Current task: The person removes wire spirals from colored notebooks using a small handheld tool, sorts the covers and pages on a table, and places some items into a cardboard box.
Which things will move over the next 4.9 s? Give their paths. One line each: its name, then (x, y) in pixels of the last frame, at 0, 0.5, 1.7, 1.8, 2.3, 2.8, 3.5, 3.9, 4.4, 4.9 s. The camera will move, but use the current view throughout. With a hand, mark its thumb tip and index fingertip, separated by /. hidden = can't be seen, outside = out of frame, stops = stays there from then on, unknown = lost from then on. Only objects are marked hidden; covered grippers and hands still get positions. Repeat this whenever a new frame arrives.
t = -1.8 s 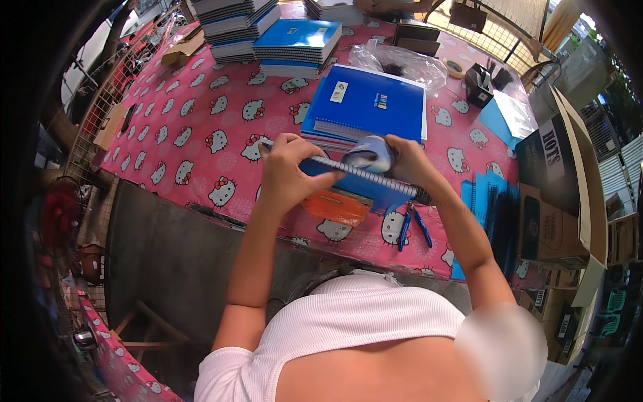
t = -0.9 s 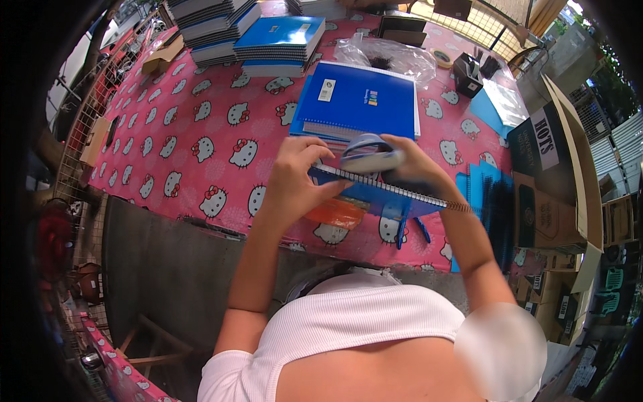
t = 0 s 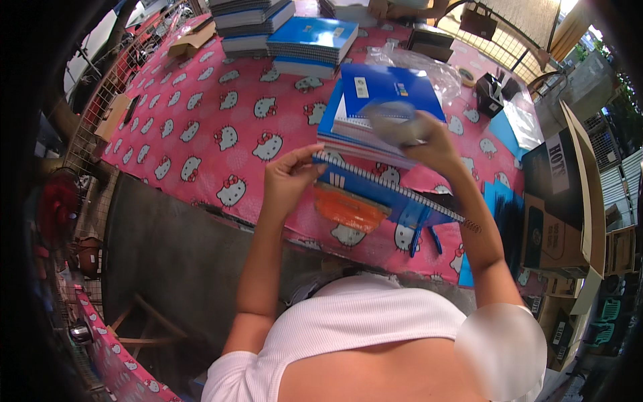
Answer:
light blue spiral notebook: (384, 195) (381, 195) (412, 188) (387, 164) (247, 154) stops
dark blue notebook: (390, 95) (390, 95) (390, 95) (390, 95) (390, 95) (394, 107) (400, 105) (399, 106) (400, 71) (427, 81)
blue and gray slipper: (396, 124) (464, 157) stops
blue-handled pliers: (424, 236) (424, 236) (400, 232) (407, 224) (429, 237) stops
orange notebook holder: (350, 208) (350, 208) (350, 208) (350, 208) (350, 208) (361, 200) (361, 205) (362, 207) (354, 210) (354, 210)
left hand: (323, 166)/(320, 145) (325, 155)/(324, 146) (394, 183)/(390, 175) (341, 143)/(328, 136) (205, 174)/(203, 177) (352, 206)/(350, 176) (345, 203)/(361, 180) (345, 203)/(362, 180) (357, 150)/(335, 113) (363, 71)/(353, 54)
right hand: (411, 148)/(409, 120) (442, 202)/(458, 192) (415, 230)/(398, 218) (408, 230)/(413, 213) (371, 131)/(377, 105) (346, 129)/(352, 111) (351, 121)/(334, 114) (350, 121)/(338, 113) (373, 87)/(362, 65) (443, 110)/(464, 95)

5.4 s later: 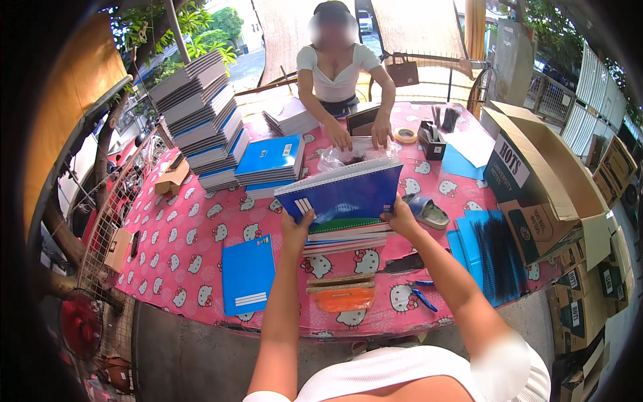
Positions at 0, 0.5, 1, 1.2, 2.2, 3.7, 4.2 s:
dark blue notebook: (344, 193) (351, 263) (336, 280) (339, 280) (342, 293) (332, 282) (330, 281)
black spiral coil: hidden hidden hidden (466, 232) (431, 284) (422, 274) (422, 273)
left hand: (309, 211)/(299, 202) (309, 277)/(297, 265) (371, 282)/(370, 252) (377, 272)/(377, 261) (379, 308)/(378, 299) (382, 280)/(377, 271) (382, 280)/(379, 271)
right hand: (381, 213)/(384, 193) (383, 284)/(385, 267) (406, 275)/(409, 274) (460, 232)/(465, 227) (407, 295)/(395, 292) (403, 277)/(394, 267) (402, 279)/(398, 267)

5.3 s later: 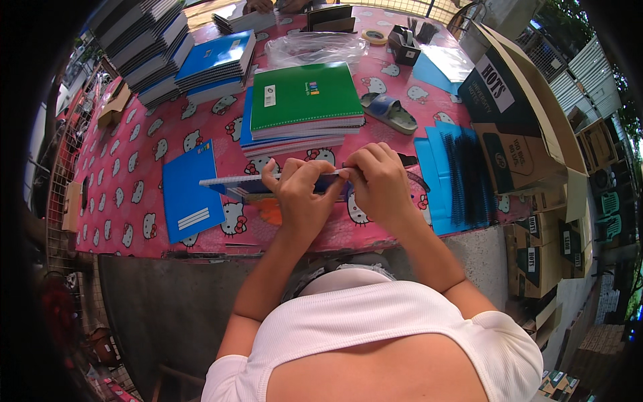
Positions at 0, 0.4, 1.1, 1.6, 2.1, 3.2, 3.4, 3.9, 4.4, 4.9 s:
dark blue notebook: (273, 186) (275, 183) (277, 181) (277, 180) (270, 188) (287, 178) (286, 175) (292, 184) (297, 184) (286, 187)
blue and gray slipper: (389, 113) (389, 113) (389, 113) (389, 113) (389, 113) (346, 143) (336, 140) (341, 122) (317, 126) (270, 157)
black spiral coil: (407, 175) (385, 172) (401, 165) (401, 159) (383, 178) (377, 165) (370, 162) (365, 169) (331, 168) (313, 177)
left hand: (343, 177)/(333, 170) (342, 178)/(333, 168) (342, 175)/(343, 164) (332, 173)/(326, 161) (330, 188)/(322, 177) (330, 181)/(316, 171) (321, 178)/(305, 167) (294, 179)/(274, 167) (265, 178)/(246, 161) (248, 184)/(227, 171)
right hand: (347, 171)/(354, 167) (356, 177)/(361, 166) (354, 174)/(356, 162) (350, 169)/(355, 157) (360, 154)/(361, 145) (361, 156)/(347, 132) (354, 161)/(339, 135) (344, 158)/(323, 135) (316, 157)/(293, 130) (299, 167)/(281, 145)

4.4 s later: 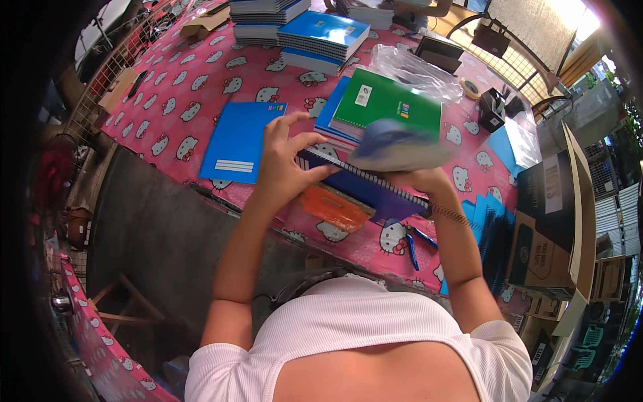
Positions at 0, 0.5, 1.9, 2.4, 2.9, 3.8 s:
dark blue notebook: (357, 188) (344, 185) (346, 186) (405, 195) (420, 201) (252, 148)
blue and gray slipper: (400, 147) (339, 151) (468, 175) stops
blue-handled pliers: (417, 244) (417, 244) (417, 244) (441, 254) (391, 233) hidden
black spiral coil: (394, 190) (369, 189) (369, 178) (427, 184) (438, 191) (280, 149)
left hand: (329, 167)/(321, 143) (311, 164)/(296, 142) (283, 140)/(283, 134) (365, 167)/(363, 153) (384, 187)/(390, 180) (276, 110)/(267, 93)
right hand: (381, 172)/(372, 137) (360, 172)/(352, 144) (420, 211)/(437, 203) (427, 259)/(453, 243) (393, 240)/(404, 215) (338, 124)/(333, 107)

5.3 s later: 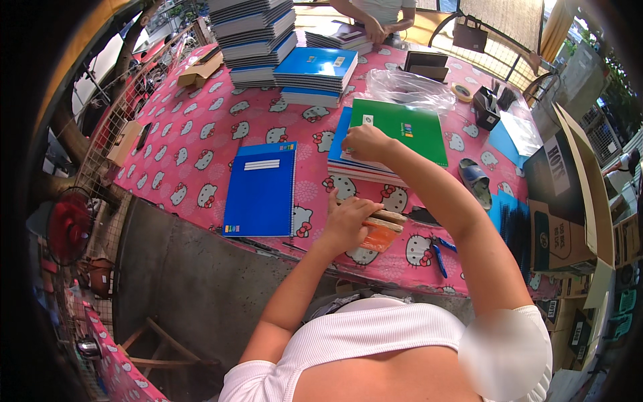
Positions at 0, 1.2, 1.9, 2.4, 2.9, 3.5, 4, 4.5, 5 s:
green notebook: (399, 132) (406, 98) (393, 177) (383, 203) (386, 203) (388, 216) (385, 219) (386, 210) (379, 204)
black spiral coil: hidden hidden hidden hidden (511, 223) (477, 234) (480, 233) (465, 241) (467, 231)
left hand: (363, 226)/(380, 205) (365, 89)/(357, 85) (341, 170)/(329, 149) (405, 229)/(422, 187) (420, 213)/(419, 203) (411, 242)/(415, 231) (406, 251)/(411, 239) (420, 222)/(419, 208) (419, 219)/(419, 208)
right hand: (354, 153)/(343, 149) (444, 118)/(466, 93) (423, 218)/(436, 196) (422, 232)/(425, 221) (510, 219)/(514, 207) (441, 243)/(438, 230) (441, 248)/(434, 241) (441, 232)/(445, 225) (436, 221)/(442, 213)

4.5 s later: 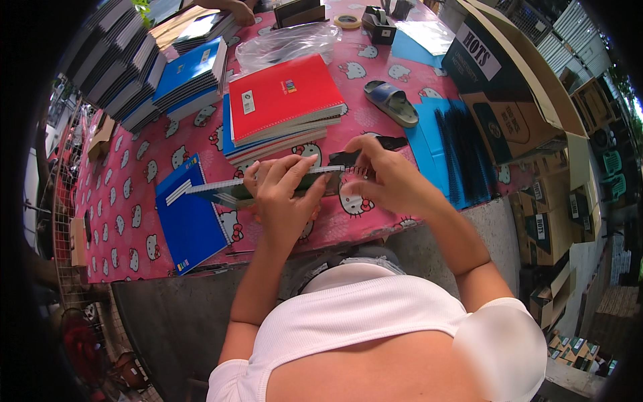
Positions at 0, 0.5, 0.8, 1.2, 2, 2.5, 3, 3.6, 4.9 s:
blue and gray slipper: (392, 103) (392, 103) (392, 103) (392, 103) (337, 137) (352, 113) (291, 146) (285, 106) (374, 99)
black spiral coil: (387, 173) (383, 161) (387, 166) (384, 167) (356, 165) (343, 167) (334, 169) (296, 169) (272, 158)
left hand: (324, 177)/(313, 163) (324, 173)/(315, 163) (323, 175)/(316, 163) (321, 184)/(312, 170) (320, 179)/(302, 171) (290, 183)/(274, 171) (263, 187)/(244, 182) (237, 186)/(216, 175) (213, 168)/(211, 163)
right hand: (353, 175)/(355, 166) (341, 167)/(343, 155) (334, 169)/(340, 158) (367, 127)/(365, 122) (361, 160)/(344, 142) (343, 151)/(320, 125) (313, 157)/(287, 133) (283, 156)/(260, 136) (380, 197)/(391, 173)

